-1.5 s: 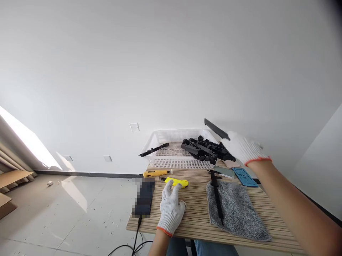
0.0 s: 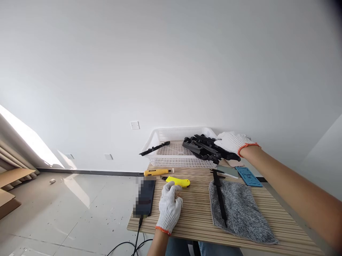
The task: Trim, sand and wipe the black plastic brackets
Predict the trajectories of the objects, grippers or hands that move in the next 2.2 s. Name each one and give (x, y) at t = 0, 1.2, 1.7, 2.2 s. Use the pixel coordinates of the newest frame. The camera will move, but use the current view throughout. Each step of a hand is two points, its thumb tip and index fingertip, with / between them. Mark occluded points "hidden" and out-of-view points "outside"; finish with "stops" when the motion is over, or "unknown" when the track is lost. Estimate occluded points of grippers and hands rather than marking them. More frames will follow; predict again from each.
long black plastic bracket with curved end: (155, 149) hidden (101, 131) hidden
right hand: (219, 141)/(219, 143) (228, 140)/(221, 135) (211, 146)/(204, 138) (133, 233)/(138, 213)

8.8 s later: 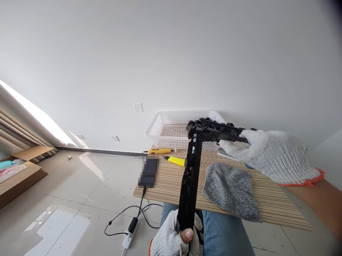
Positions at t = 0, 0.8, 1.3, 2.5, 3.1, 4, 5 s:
long black plastic bracket with curved end: (189, 191) (184, 186) (183, 186) (181, 191) (187, 216) (199, 213) (195, 201)
black caliper: (222, 135) (212, 150) (210, 151) (205, 171) (210, 202) hidden (220, 191)
left hand: (188, 234)/(191, 225) (185, 221)/(191, 216) (184, 217)/(190, 213) (182, 223)/(188, 217) (191, 243)/(196, 240) (208, 219)/(208, 214) (198, 243)/(191, 216)
right hand: (223, 142)/(243, 147) (222, 151)/(231, 157) (209, 153)/(222, 159) (205, 173)/(221, 180) (214, 197)/(223, 202) unknown

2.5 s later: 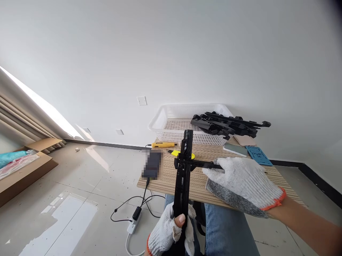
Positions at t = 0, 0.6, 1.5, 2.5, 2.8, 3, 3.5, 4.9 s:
long black plastic bracket with curved end: (183, 183) (188, 207) (200, 205) (197, 193) (194, 192) (195, 190) (193, 189) (191, 188)
black caliper: (208, 165) (211, 193) hidden (223, 185) (219, 185) (217, 185) (215, 184) (215, 208)
left hand: (183, 213)/(189, 208) (192, 232)/(197, 230) (209, 211)/(209, 207) (198, 232)/(192, 208) (198, 238)/(189, 207) (198, 238)/(187, 207) (195, 237)/(186, 206) (194, 226)/(181, 200)
right hand: (208, 166)/(225, 174) (216, 191)/(225, 196) unknown

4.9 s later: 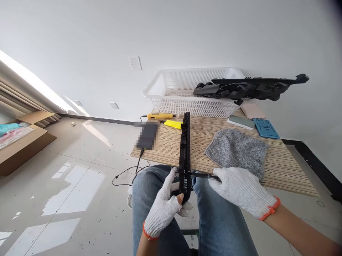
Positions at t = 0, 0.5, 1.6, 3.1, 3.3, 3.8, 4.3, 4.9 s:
long black plastic bracket with curved end: (185, 158) (185, 158) (180, 155) (179, 102) (180, 101) (186, 105) stops
black caliper: (208, 176) (209, 177) hidden (232, 143) stops
bright yellow utility knife: (173, 124) (173, 124) (173, 124) (217, 136) (213, 141) (211, 146) (208, 149) (215, 142)
left hand: (186, 191)/(174, 169) (186, 190)/(177, 170) (184, 192)/(175, 171) (191, 138)/(185, 134) (187, 134)/(185, 135) (166, 130)/(189, 139) (169, 132)/(190, 140) (170, 132)/(188, 141)

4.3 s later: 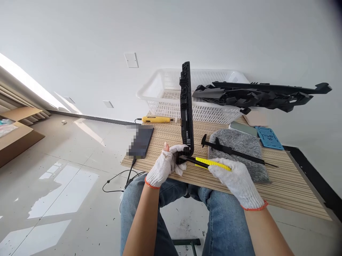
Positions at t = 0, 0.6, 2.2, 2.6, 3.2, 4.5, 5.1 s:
long black plastic bracket with curved end: (186, 111) (187, 112) (185, 109) (180, 112) (188, 112) (196, 112) (197, 113)
bright yellow utility knife: (209, 164) (218, 155) (207, 161) (207, 156) (209, 160) (212, 156) (208, 157)
left hand: (165, 141)/(188, 149) (167, 142)/(187, 150) (164, 134)/(183, 146) (171, 145)/(179, 149) (184, 146)/(178, 154) (180, 162)/(183, 151) (179, 165)/(179, 137)
right hand: (208, 165)/(208, 163) (214, 159)/(212, 159) (206, 161)/(206, 168) (206, 161)/(206, 164) (208, 161)/(206, 163) (214, 158)/(211, 160) (211, 160)/(209, 163)

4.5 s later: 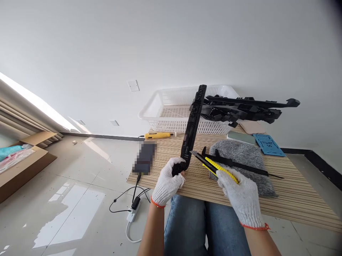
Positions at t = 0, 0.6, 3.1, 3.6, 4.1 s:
bright yellow utility knife: (217, 167) (213, 169) (228, 170) (228, 170) (225, 170)
left hand: (183, 176)/(185, 165) (182, 180)/(181, 151) unknown

